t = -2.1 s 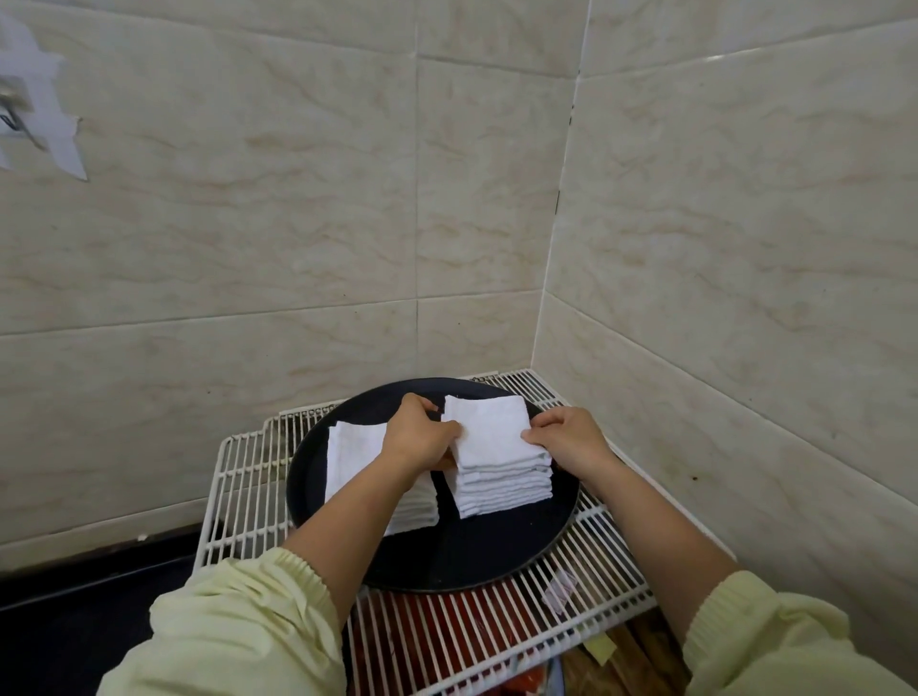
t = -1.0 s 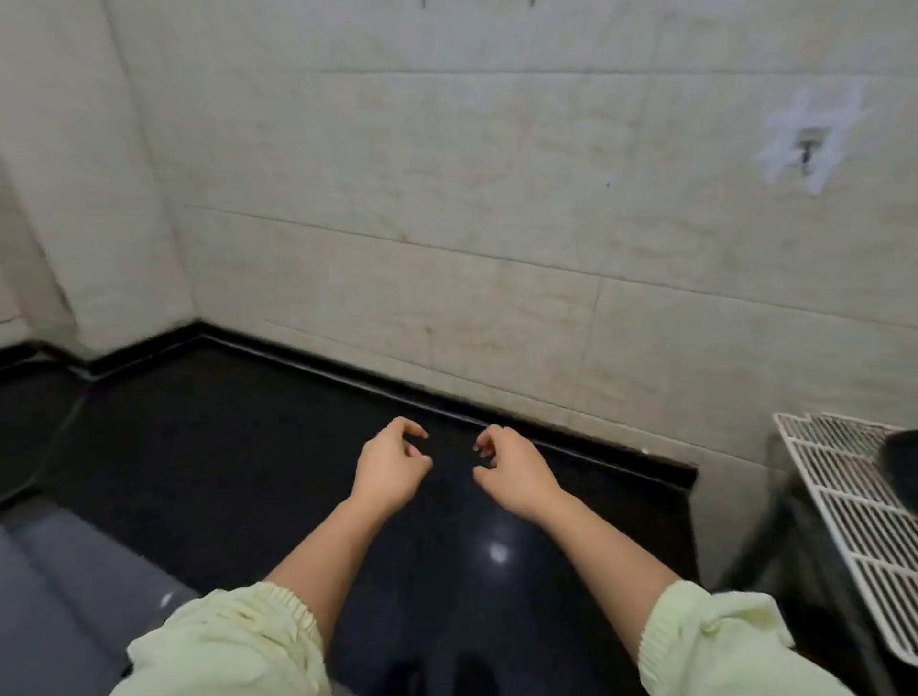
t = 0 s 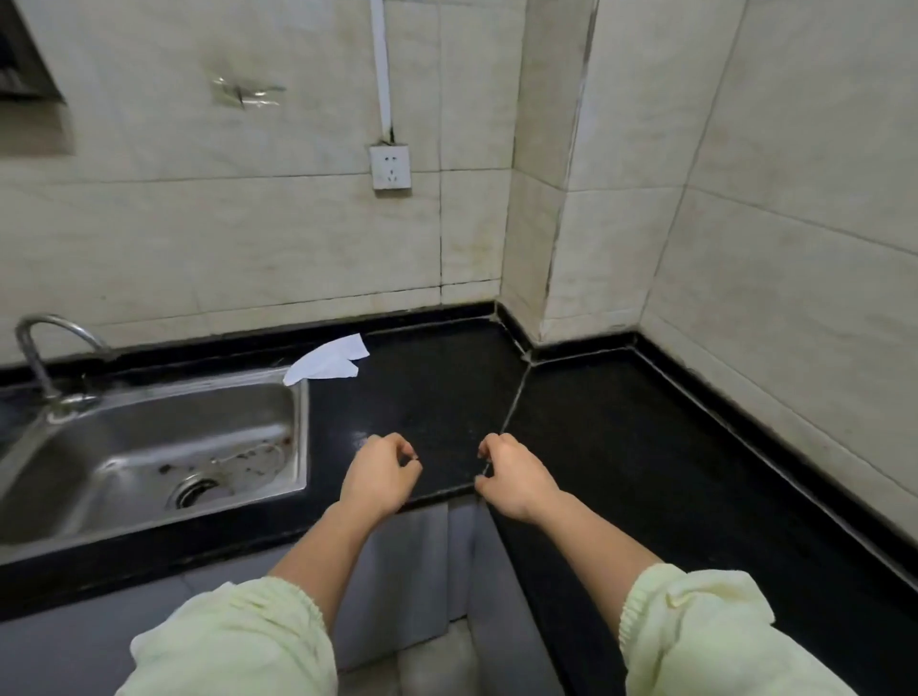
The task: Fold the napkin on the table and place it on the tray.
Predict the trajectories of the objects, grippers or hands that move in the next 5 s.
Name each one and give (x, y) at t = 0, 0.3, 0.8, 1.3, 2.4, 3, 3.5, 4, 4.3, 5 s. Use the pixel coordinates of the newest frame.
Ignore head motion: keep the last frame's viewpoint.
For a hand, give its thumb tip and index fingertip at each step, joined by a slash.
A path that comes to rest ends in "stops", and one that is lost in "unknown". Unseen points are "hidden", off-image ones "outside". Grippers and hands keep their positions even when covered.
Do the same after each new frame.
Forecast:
white cloth napkin: (328, 360) (328, 360) (328, 360) (332, 354) (392, 335) (490, 334) (499, 402) (499, 422) (503, 423) (505, 427)
left hand: (414, 462)/(413, 462) (357, 412)/(355, 408) (311, 374)/(312, 369) (307, 373)/(303, 365) (360, 306)/(363, 312) (448, 305)/(458, 303) (456, 393)/(463, 390) (459, 403)/(460, 397) (464, 393)/(469, 384) (468, 387)/(473, 381)
right hand: (476, 474)/(480, 450) (411, 419)/(417, 404) (360, 377)/(366, 371) (340, 356)/(342, 347) (403, 310)/(409, 317) (528, 319)/(530, 326) (536, 411)/(541, 417) (543, 433)/(542, 439) (552, 424)/(551, 429) (556, 419)/(561, 423)

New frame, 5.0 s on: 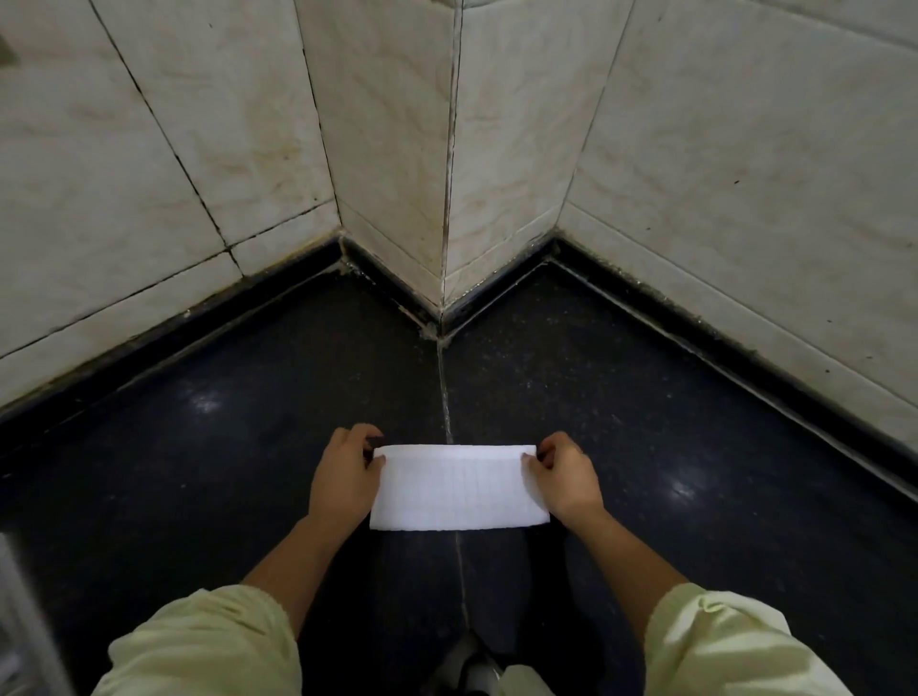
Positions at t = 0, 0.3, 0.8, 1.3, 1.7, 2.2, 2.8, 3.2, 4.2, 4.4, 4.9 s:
white cloth napkin: (459, 488) (457, 487) (457, 490) (457, 490) (446, 490) (408, 489) (408, 490) (413, 491) (416, 496) (423, 502) (514, 522)
left hand: (378, 453)/(379, 435) (430, 508)/(415, 483) (403, 524)/(386, 502) (401, 529)/(381, 503) (393, 518)/(378, 500) (395, 521)/(379, 503) (367, 479)/(373, 509) (377, 508)/(371, 504) (390, 512)/(372, 516) (399, 518)/(393, 515) (484, 539)/(490, 512)
right hand: (531, 452)/(539, 454) (512, 490)/(519, 504) (536, 505)/(549, 493) (526, 488)/(533, 504) (513, 470)/(516, 468) (409, 482)/(412, 476) (405, 488)/(397, 500) (475, 486)/(465, 495) (443, 494)/(448, 491) (446, 496)/(442, 487) (547, 535)/(528, 513)

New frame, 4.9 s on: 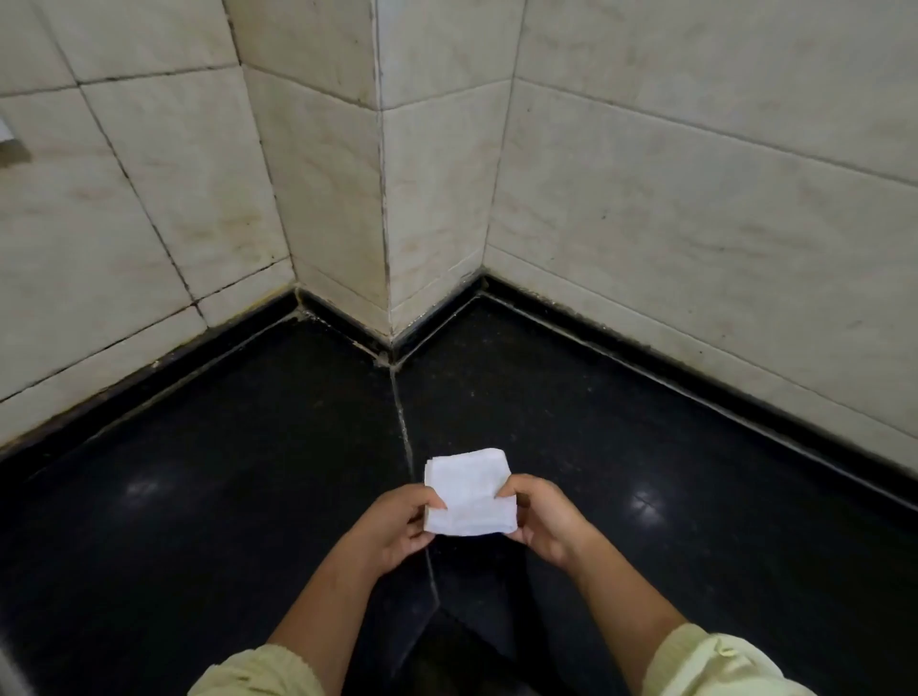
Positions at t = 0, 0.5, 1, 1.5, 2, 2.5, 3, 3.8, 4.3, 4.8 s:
white cloth napkin: (469, 494) (704, 575) outside hidden hidden hidden hidden hidden hidden hidden
left hand: (445, 509)/(449, 491) (667, 571)/(670, 525) outside unknown
right hand: (497, 498)/(481, 486) (731, 606)/(732, 574) outside unknown

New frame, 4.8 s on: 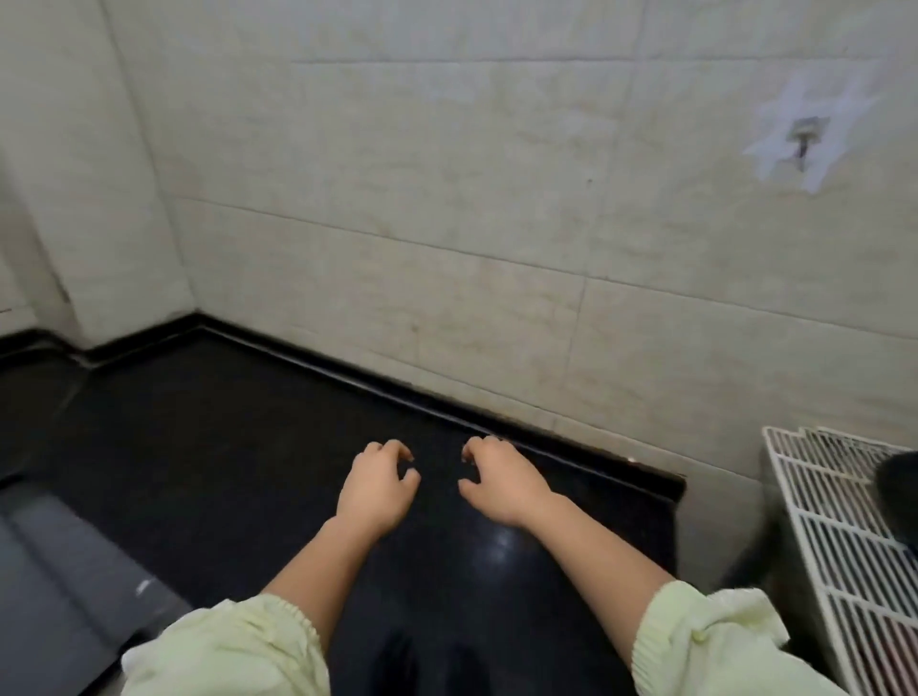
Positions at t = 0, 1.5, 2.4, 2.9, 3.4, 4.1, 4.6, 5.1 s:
white cloth napkin: hidden hidden hidden hidden outside outside (26, 406) (190, 367)
left hand: (412, 465)/(409, 453) outside unknown
right hand: (458, 478)/(463, 452) outside unknown

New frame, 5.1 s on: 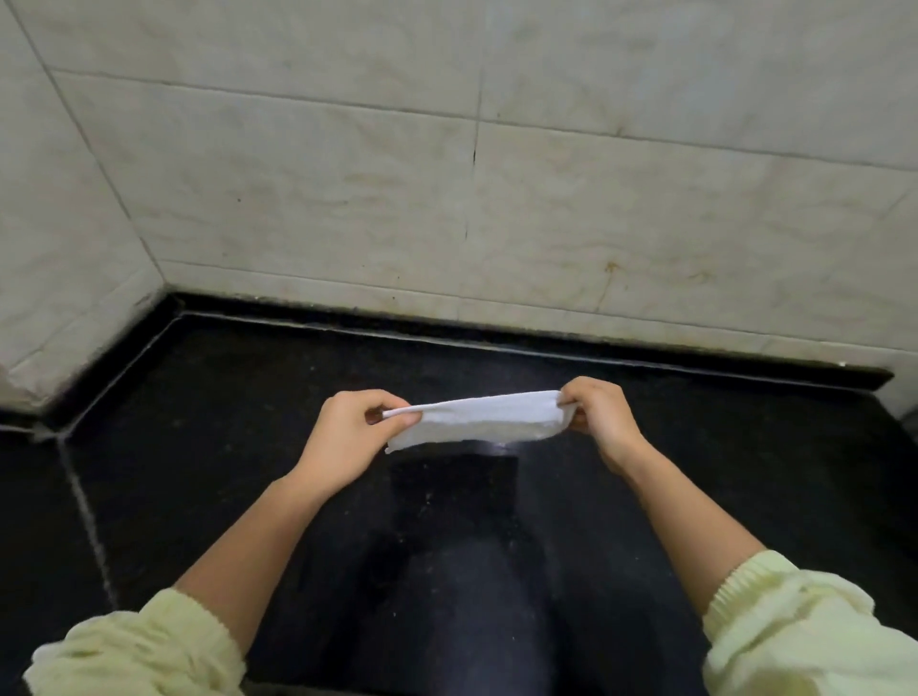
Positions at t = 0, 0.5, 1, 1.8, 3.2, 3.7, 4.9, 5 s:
white cloth napkin: (479, 420) (478, 505) (470, 495) (469, 490) (452, 491) (429, 495) (459, 495) (476, 490)
left hand: (415, 415)/(417, 415) (423, 519)/(414, 533) (411, 471)/(396, 491) (445, 509)/(428, 495) (409, 508)/(395, 486) (395, 491)/(396, 486) (433, 509)/(432, 501) (447, 501)/(448, 495)
right hand: (559, 399)/(562, 403) (550, 502)/(551, 502) (528, 464)/(529, 471) (499, 484)/(507, 494) (484, 468)/(500, 467) (418, 499)/(413, 496) (482, 493)/(471, 490) (499, 489)/(482, 484)

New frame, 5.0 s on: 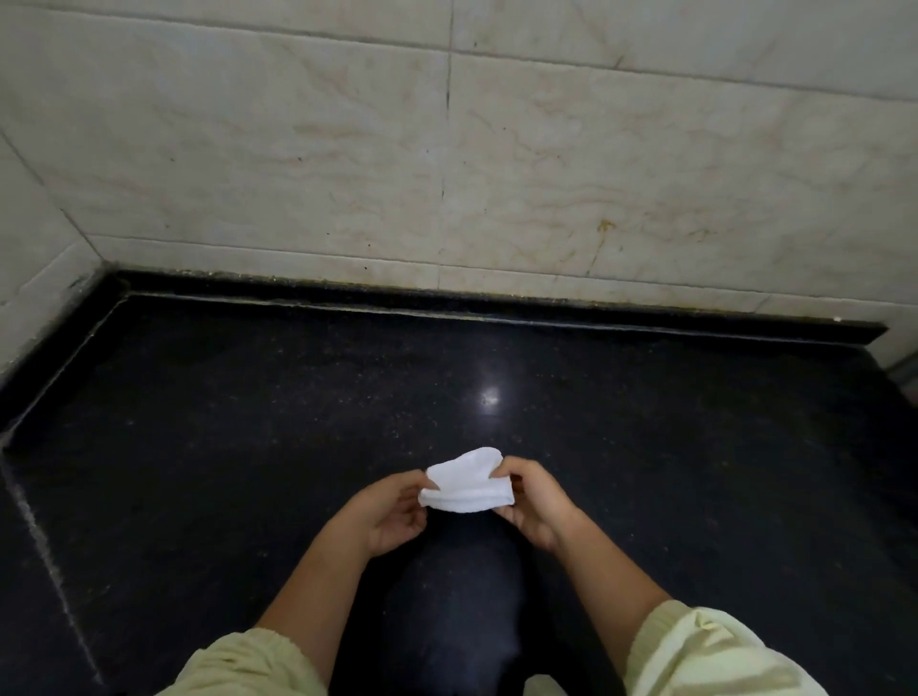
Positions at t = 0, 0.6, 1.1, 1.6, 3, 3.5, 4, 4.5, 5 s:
white cloth napkin: (468, 482) (743, 513) outside outside outside outside stops
left hand: (437, 494)/(438, 487) (691, 504)/(697, 483) outside outside outside outside outside outside outside
right hand: (493, 478)/(474, 471) (753, 527)/(758, 513) outside outside outside outside outside outside outside

